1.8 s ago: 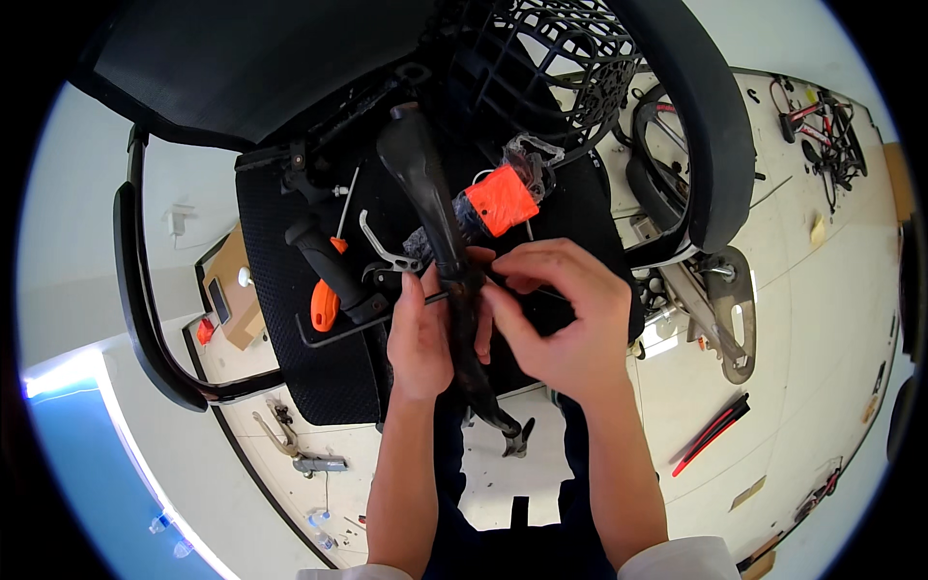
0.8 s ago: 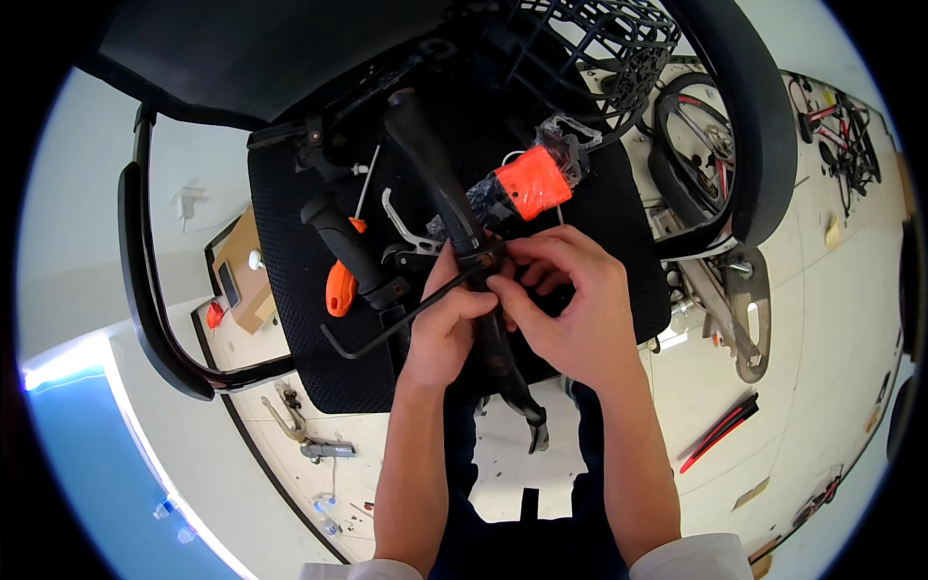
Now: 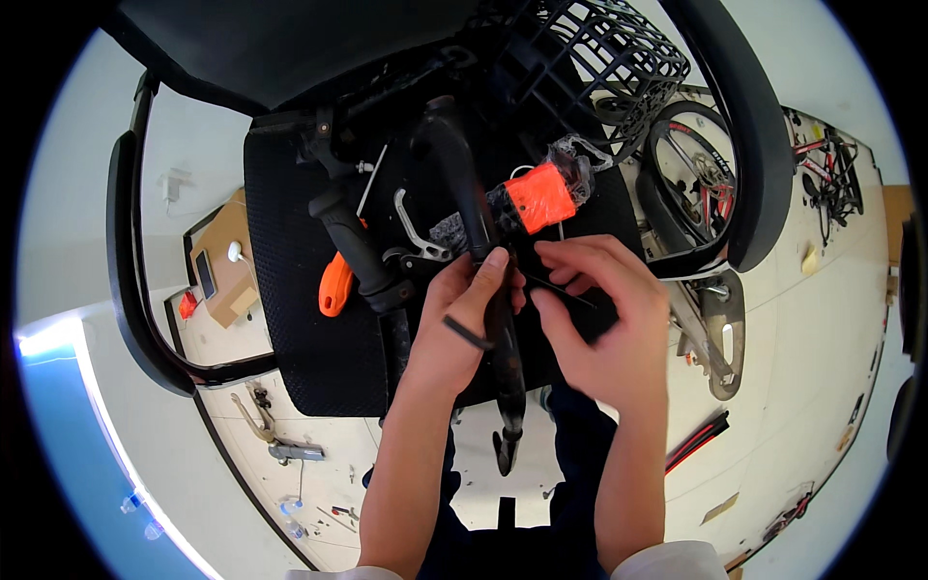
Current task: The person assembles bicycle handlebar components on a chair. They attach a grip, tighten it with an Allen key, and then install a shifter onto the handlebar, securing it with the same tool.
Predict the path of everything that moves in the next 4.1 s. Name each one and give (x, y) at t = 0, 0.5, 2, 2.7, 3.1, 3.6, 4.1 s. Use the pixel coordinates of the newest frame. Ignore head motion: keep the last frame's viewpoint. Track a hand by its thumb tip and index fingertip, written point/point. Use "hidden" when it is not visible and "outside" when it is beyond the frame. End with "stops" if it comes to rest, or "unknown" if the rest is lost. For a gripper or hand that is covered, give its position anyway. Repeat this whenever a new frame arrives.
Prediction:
black handlebar with grip: (494, 283) (508, 286) (509, 265) (511, 282) (503, 289) (499, 290) (540, 270)
black Allen key: (471, 333) (578, 320) hidden (511, 301) (472, 308) (454, 314) hidden
left hand: (501, 247)/(517, 260) (523, 245)/(530, 272) (523, 271)/(526, 275) (489, 267)/(530, 281) (483, 272)/(523, 279) (491, 266)/(515, 288) (561, 269)/(552, 278)
right hand: (547, 290)/(548, 252) (575, 349)/(559, 305) (487, 397)/(472, 365) (405, 345)/(422, 347) (376, 353)/(388, 345) (377, 382)/(359, 334) (527, 363)/(520, 330)

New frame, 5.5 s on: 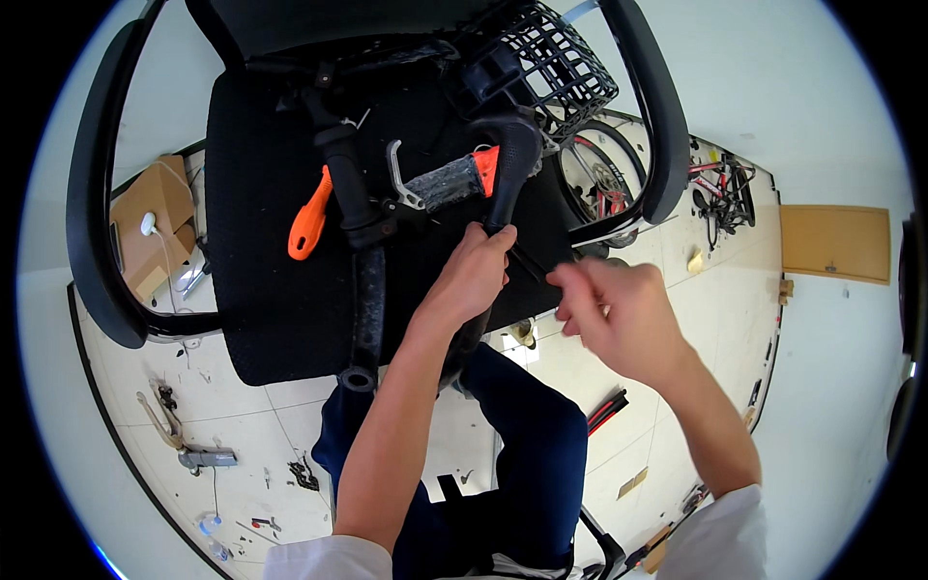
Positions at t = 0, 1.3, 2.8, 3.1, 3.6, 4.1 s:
black Allen key: (534, 267) (544, 290) (542, 264) (549, 254) (560, 259) (519, 286)
right hand: (561, 283)/(558, 265) (560, 322)/(566, 302) (570, 270)/(583, 249) (565, 270)/(588, 251) (574, 272)/(591, 275) (560, 317)/(540, 286)

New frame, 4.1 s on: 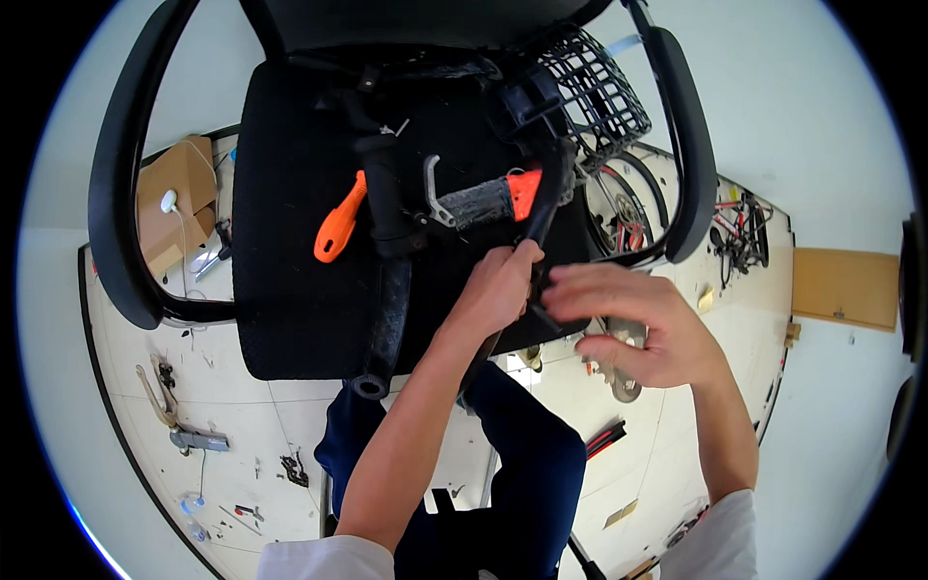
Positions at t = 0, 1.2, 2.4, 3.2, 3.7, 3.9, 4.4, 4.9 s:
black handlebar with grip: (526, 254) (517, 309) (538, 386) (534, 343) (545, 430) (565, 448) (557, 511) (600, 140)
left hand: (538, 262)/(528, 276) (527, 318)/(526, 320) (536, 401)/(541, 395) (543, 329)/(533, 329) (565, 427)/(543, 423) (587, 456)/(564, 441) (612, 514)/(561, 484) (712, 55)/(627, 117)
right hand: (581, 347)/(566, 316) (499, 449)/(483, 421) (475, 499)/(463, 471) (446, 415)/(463, 387) (446, 534)/(452, 499) outside/(509, 560) outside/(600, 577) (556, 495)/(568, 499)

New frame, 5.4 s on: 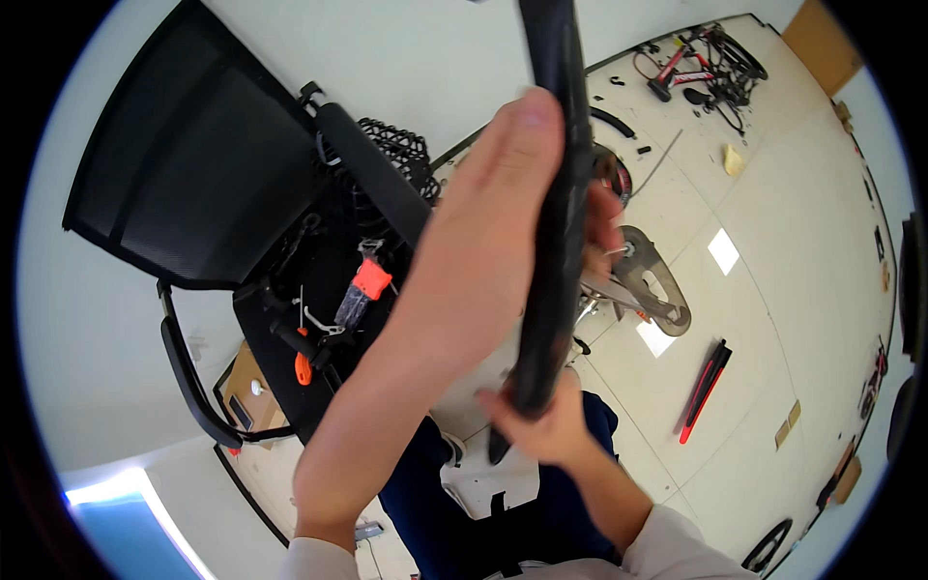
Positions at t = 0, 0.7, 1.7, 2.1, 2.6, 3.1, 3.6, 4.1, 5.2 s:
black handlebar with grip: (558, 232) (540, 304) hidden hidden hidden hidden hidden hidden (515, 325)
black disc brake caliper: hidden hidden hidden hidden (733, 96) (717, 110) (766, 76) hidden hidden
left hand: (533, 100)/(583, 144) (528, 419)/(529, 417) (607, 265)/(589, 286) (777, 164)/(770, 171) (760, 139)/(755, 145) (708, 122)/(705, 127) (752, 100)/(747, 101) unknown
right hand: (480, 397)/(512, 401) (532, 310)/(546, 311) (764, 546)/(747, 560) (840, 429)/(835, 438) (858, 277)/(858, 279) (863, 292)/(862, 303) (859, 229)/(861, 230) unknown

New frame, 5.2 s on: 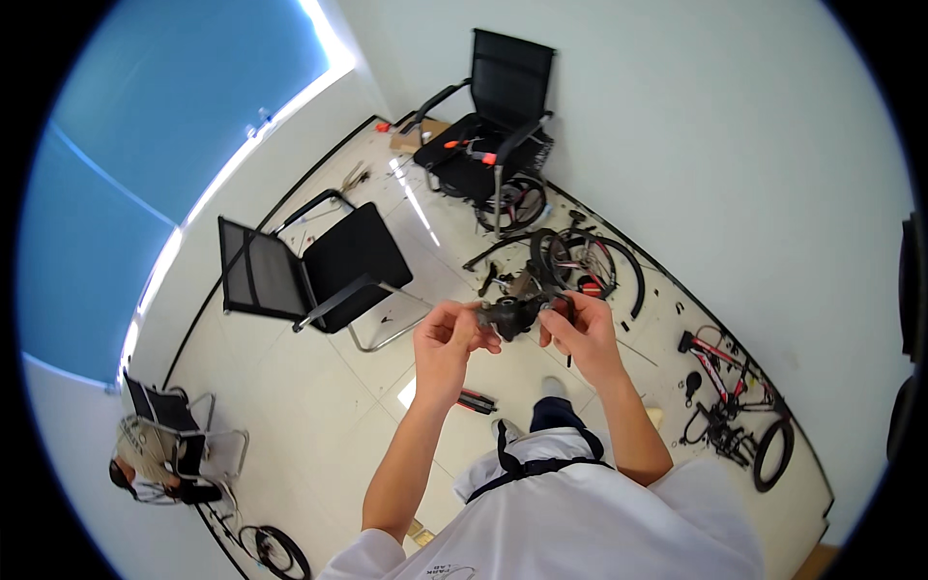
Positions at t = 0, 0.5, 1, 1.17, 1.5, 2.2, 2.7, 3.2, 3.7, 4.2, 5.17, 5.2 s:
black Allen key: (567, 312) (457, 165) (396, 95) (401, 85) (398, 88) (414, 149) (412, 180) (406, 179) (395, 178) (383, 175) stops
black disc brake caliper: (510, 313) (378, 179) (380, 71) (385, 62) (389, 65) (416, 124) (412, 161) (408, 164) (393, 165) (375, 168) stops
left hand: (466, 307)/(483, 311) (371, 215)/(381, 215) (377, 100)/(386, 98) (382, 87)/(388, 85) (387, 87)/(387, 86) (421, 130)/(422, 144) (419, 164)/(416, 176) (416, 158)/(424, 165) (392, 184)/(407, 159) (381, 185)/(385, 166) (380, 177)/(383, 165) (381, 178)/(383, 165)
right hand: (541, 318)/(542, 318) (400, 195)/(404, 203) (394, 95)/(396, 108) (398, 85)/(398, 95) (398, 88)/(397, 96) (417, 149)/(412, 154) (411, 179)/(411, 184) (407, 179)/(402, 181) (398, 175)/(396, 187) (386, 169)/(384, 180) stops

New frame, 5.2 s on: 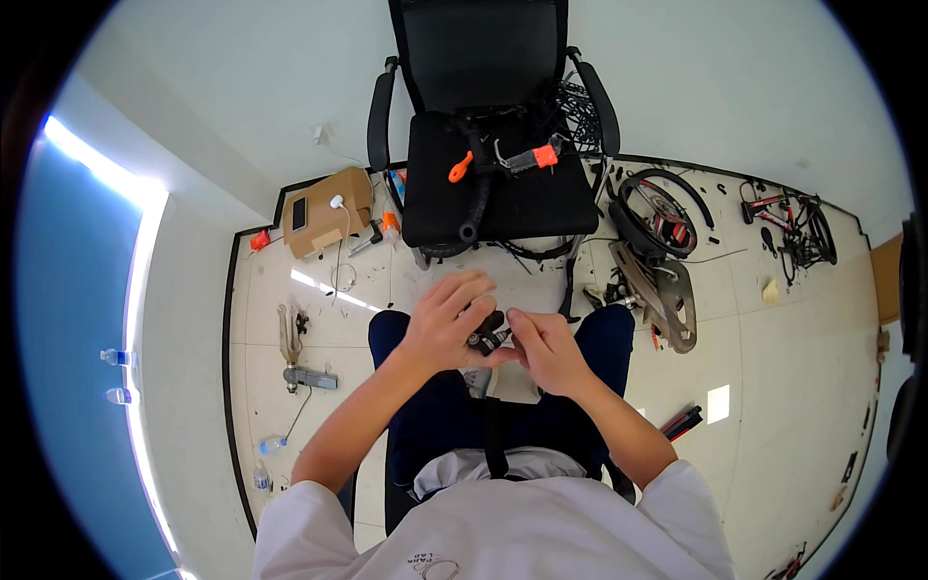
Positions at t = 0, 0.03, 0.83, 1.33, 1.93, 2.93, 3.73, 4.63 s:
black Allen key: (506, 331) (507, 330) (508, 343) (507, 356) (545, 315) (523, 197) (537, 208) (498, 179)
black disc brake caliper: (487, 332) (488, 328) (487, 349) (487, 364) (517, 289) (509, 185) (514, 187) (491, 175)
left hand: (514, 338)/(485, 305) (516, 337)/(486, 304) (512, 373)/(496, 323) (507, 381)/(493, 337) (489, 355)/(475, 332) (502, 395)/(504, 387) (503, 173)/(511, 186) (486, 158)/(494, 171)
right hand: (510, 314)/(509, 344) (509, 313)/(508, 346) (516, 328)/(522, 370) (514, 344)/(520, 383) (553, 305)/(565, 344) (529, 187)/(539, 219) (558, 189)/(557, 214) (502, 175)/(500, 188)

